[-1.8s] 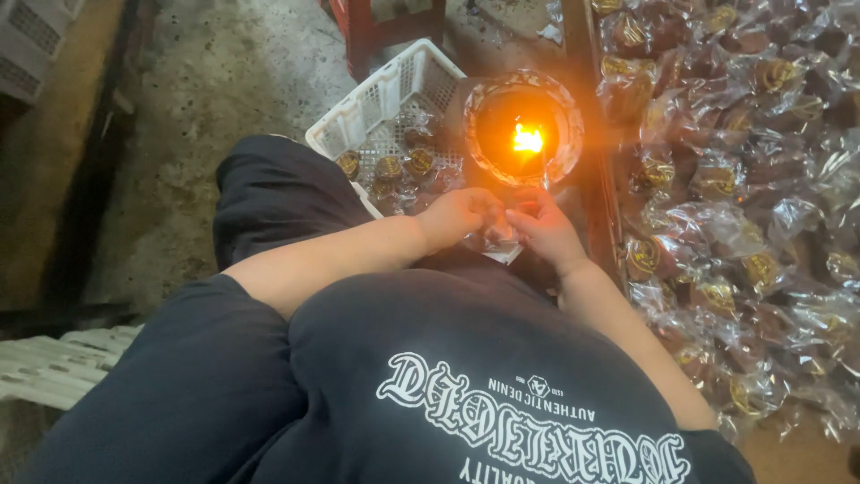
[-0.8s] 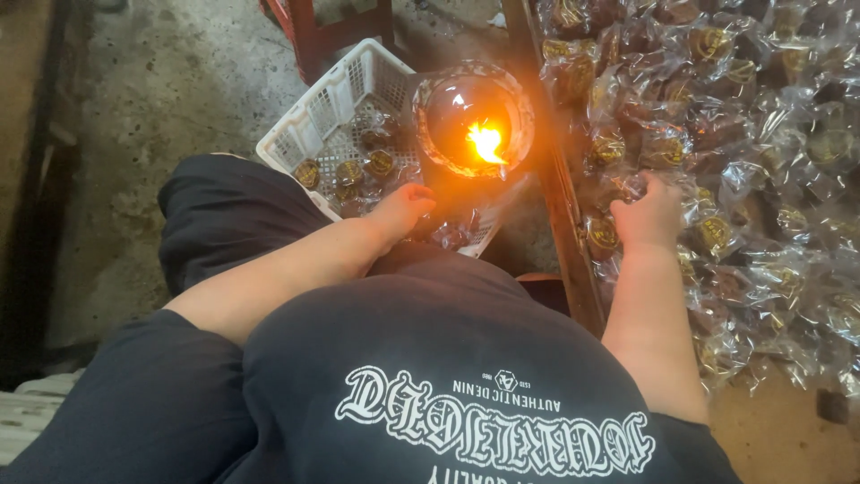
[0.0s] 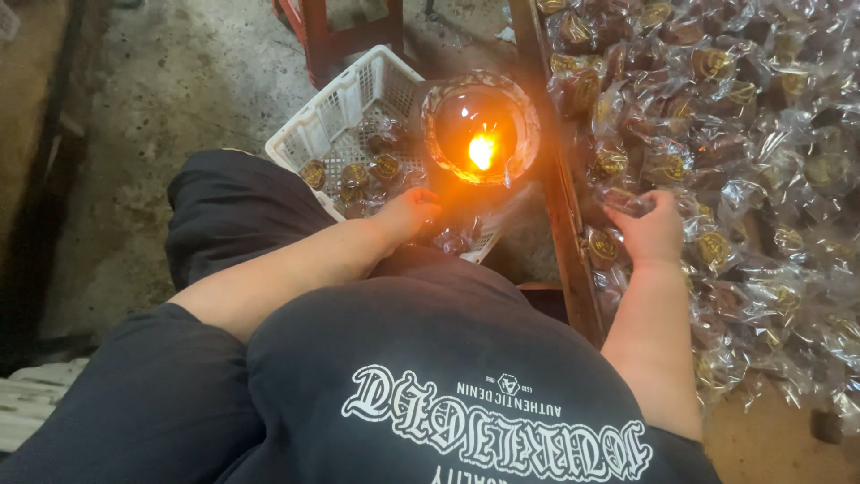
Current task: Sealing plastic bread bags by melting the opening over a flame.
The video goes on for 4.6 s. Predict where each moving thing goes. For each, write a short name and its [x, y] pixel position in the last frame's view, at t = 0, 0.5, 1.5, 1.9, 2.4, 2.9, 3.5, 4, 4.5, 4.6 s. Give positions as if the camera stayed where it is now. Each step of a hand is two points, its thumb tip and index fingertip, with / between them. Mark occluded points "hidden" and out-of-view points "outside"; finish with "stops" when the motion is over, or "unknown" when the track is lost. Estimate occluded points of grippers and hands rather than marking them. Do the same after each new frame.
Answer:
bread in clear bag: [625, 203] [634, 187] [610, 199] [617, 199] [617, 199] [621, 197] [499, 214] [471, 218] [477, 192] [484, 192]
left hand: [442, 211]/[436, 202] [456, 212]/[453, 207] [454, 216]/[451, 215] [455, 222]/[450, 223] [452, 221]/[448, 224] [451, 220]/[447, 222] [492, 223]/[489, 194] [467, 188]/[471, 186] [452, 169]/[441, 146] [465, 184]/[452, 163]
right hand: [606, 215]/[637, 204] [660, 181]/[664, 196] [586, 202]/[617, 176] [507, 237]/[516, 219] [518, 265]/[534, 233] [603, 201]/[661, 178] [509, 196]/[509, 190] [476, 192]/[477, 195] [492, 181]/[494, 182] [499, 180]/[500, 181]

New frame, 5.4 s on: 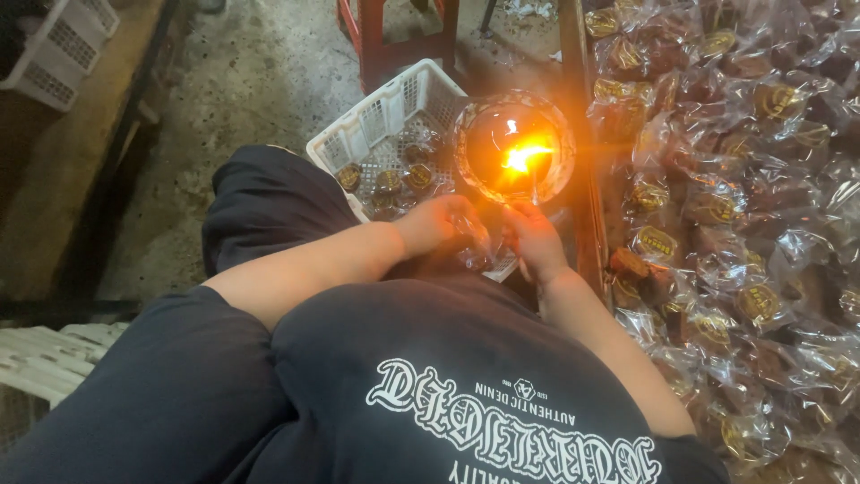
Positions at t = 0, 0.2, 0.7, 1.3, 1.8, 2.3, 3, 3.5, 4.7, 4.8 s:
white plastic basket: [413, 167] [413, 167] [417, 168] [428, 160] [427, 170] [431, 174] [413, 165] stops
bread in clear bag: [469, 231] [425, 213] [425, 213] hidden hidden hidden hidden hidden hidden hidden
left hand: [463, 237]/[475, 220] [411, 201]/[385, 190] [387, 193]/[375, 193] [444, 250]/[437, 237] [488, 277]/[467, 262] [434, 238]/[447, 240] [430, 245]/[418, 218] [433, 254]/[430, 242] [429, 197]/[436, 202] [435, 206]/[443, 211]
right hand: [504, 207]/[501, 202] [502, 206]/[502, 202] [543, 221]/[544, 213] [588, 286]/[633, 257] [592, 284]/[630, 260] [601, 280]/[632, 258] [609, 280]/[636, 263] [621, 274]/[641, 261] [640, 239]/[654, 241] [669, 239]/[665, 242]

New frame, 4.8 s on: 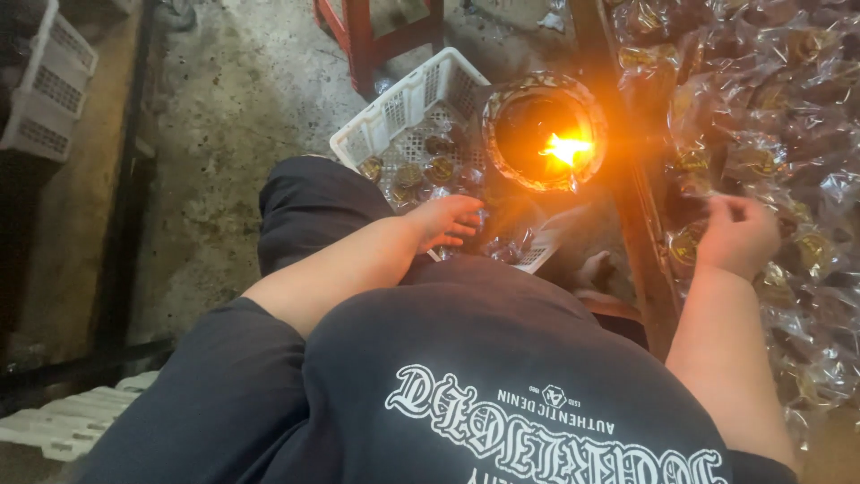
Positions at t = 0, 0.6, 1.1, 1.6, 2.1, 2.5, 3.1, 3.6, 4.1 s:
bread in clear bag: [693, 196] [522, 216] [511, 234] [543, 197] [507, 236] [496, 236] [507, 246] hidden hidden
bread in clear bag: hidden [706, 240] [706, 240] [706, 240] [706, 240] [710, 235] [555, 210] [499, 231] [505, 230]
left hand: [478, 203]/[480, 205] [498, 217]/[499, 195] [516, 217]/[518, 209] [509, 230]/[519, 196] [490, 236]/[505, 220] [484, 224]/[485, 214] [506, 234]/[515, 209] [511, 217]/[513, 214] [506, 204]/[509, 206]
right hand: [721, 201]/[717, 205] [541, 214]/[545, 193] [520, 208]/[523, 207] [545, 180]/[560, 180] [521, 220]/[532, 216] [691, 234]/[757, 213] [543, 230]/[575, 172] [520, 205]/[524, 198] [519, 207]/[532, 202]

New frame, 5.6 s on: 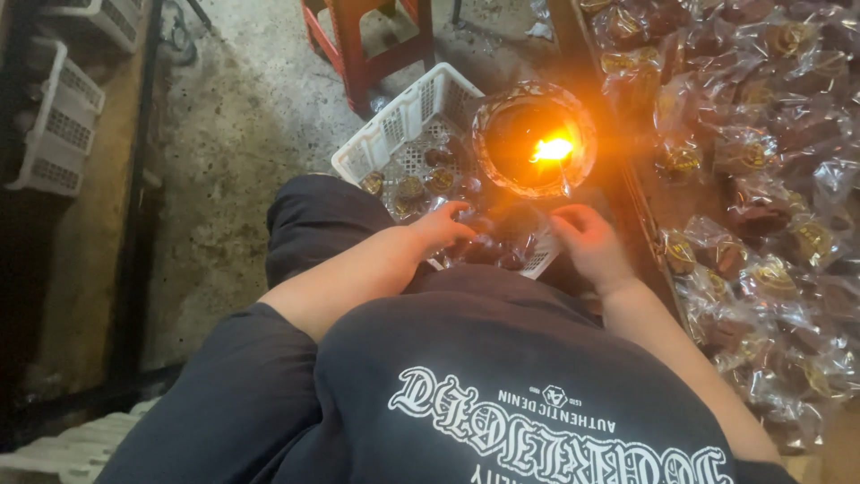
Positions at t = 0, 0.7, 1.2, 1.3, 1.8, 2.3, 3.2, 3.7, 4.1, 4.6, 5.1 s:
bread in clear bag: [477, 234] [493, 242] hidden hidden hidden hidden hidden hidden hidden hidden hidden
bread in clear bag: [680, 251] [689, 245] [579, 219] [518, 235] [508, 227] [503, 238] [502, 238] [493, 244] stops
bread in clear bag: hidden hidden hidden hidden hidden hidden hidden hidden [823, 280] [736, 206] [727, 192]
left hand: [476, 238]/[467, 205] [479, 231]/[474, 223] [506, 228]/[519, 221] [512, 235]/[525, 216] [514, 229]/[514, 194] [500, 200]/[504, 197] [504, 237]/[504, 224] [475, 229]/[465, 208] [475, 224]/[473, 219] stops
right hand: [550, 217]/[556, 210] [670, 245]/[705, 250] [564, 247]/[607, 174] [532, 258]/[561, 186] [539, 205]/[537, 207] [511, 223]/[512, 223] [508, 221]/[519, 217] [679, 219]/[690, 206] [792, 264]/[856, 270] [707, 208]/[750, 187] [706, 196]/[728, 178]

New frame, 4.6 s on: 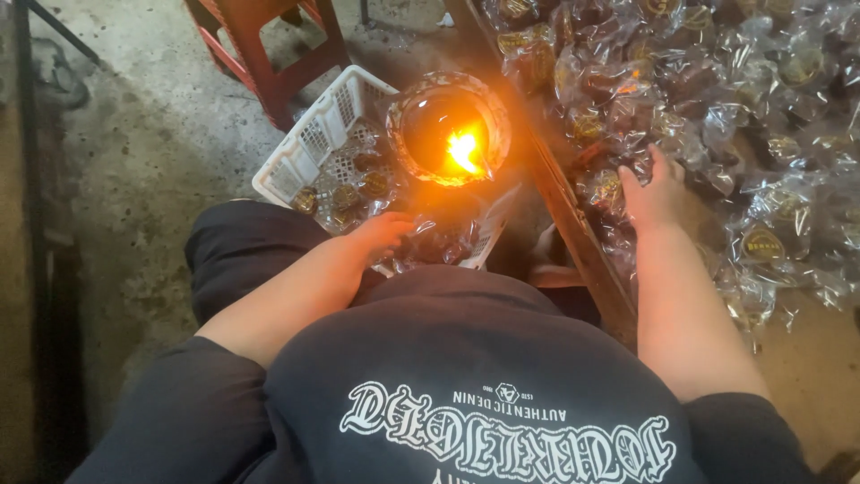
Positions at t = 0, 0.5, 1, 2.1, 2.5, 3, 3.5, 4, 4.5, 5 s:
bread in clear bag: [642, 164] [633, 153] [613, 127] [546, 163] [484, 226] [478, 238] [479, 235] [487, 232] [486, 227] [488, 238]
left hand: [412, 224]/[408, 218] [410, 224]/[406, 218] [407, 225]/[407, 219] [439, 214]/[444, 215] [443, 215]/[445, 210] [448, 232]/[440, 232] [470, 227]/[464, 225] [477, 229]/[470, 231] [492, 231]/[486, 224] [489, 223]/[484, 214]
right hand: [617, 170]/[651, 145] [616, 159]/[631, 140] [621, 104]/[633, 92] [567, 192]/[548, 157] [518, 227]/[497, 203] [483, 236]/[467, 208] [478, 230]/[474, 206] [487, 220]/[488, 212] [481, 232]/[493, 207] [488, 221]/[497, 222]

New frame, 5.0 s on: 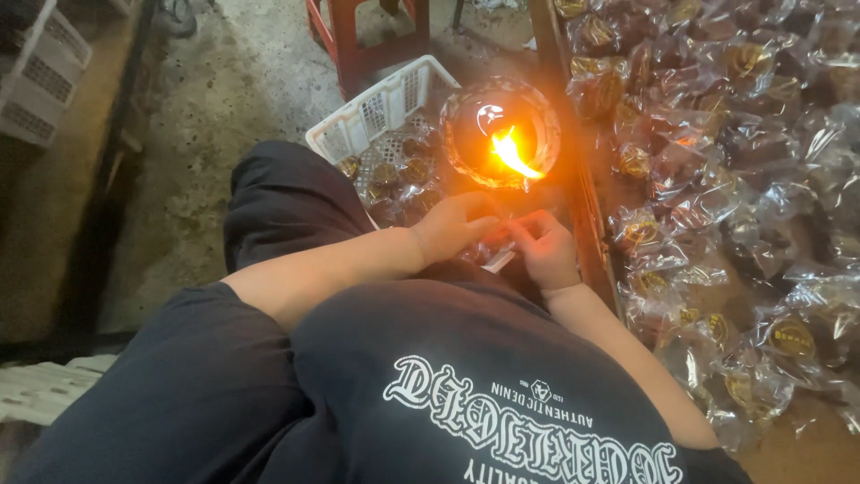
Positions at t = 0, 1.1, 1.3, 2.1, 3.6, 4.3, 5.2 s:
bread in clear bag: [500, 235] [470, 220] [458, 222] [457, 208] [442, 234] hidden hidden
bread in clear bag: [640, 233] [640, 233] [640, 233] [640, 233] [463, 204] [453, 215] [465, 227]
left hand: [504, 220]/[503, 213] [476, 191]/[480, 196] [467, 195]/[469, 194] [459, 219]/[462, 198] [453, 199]/[461, 183] [457, 182]/[459, 173] [463, 219]/[468, 205]
right hand: [505, 221]/[514, 225] [481, 193]/[490, 188] [456, 208]/[464, 205] [465, 181]/[474, 192] [473, 193]/[503, 164] [460, 200]/[466, 202] [471, 211]/[488, 204]

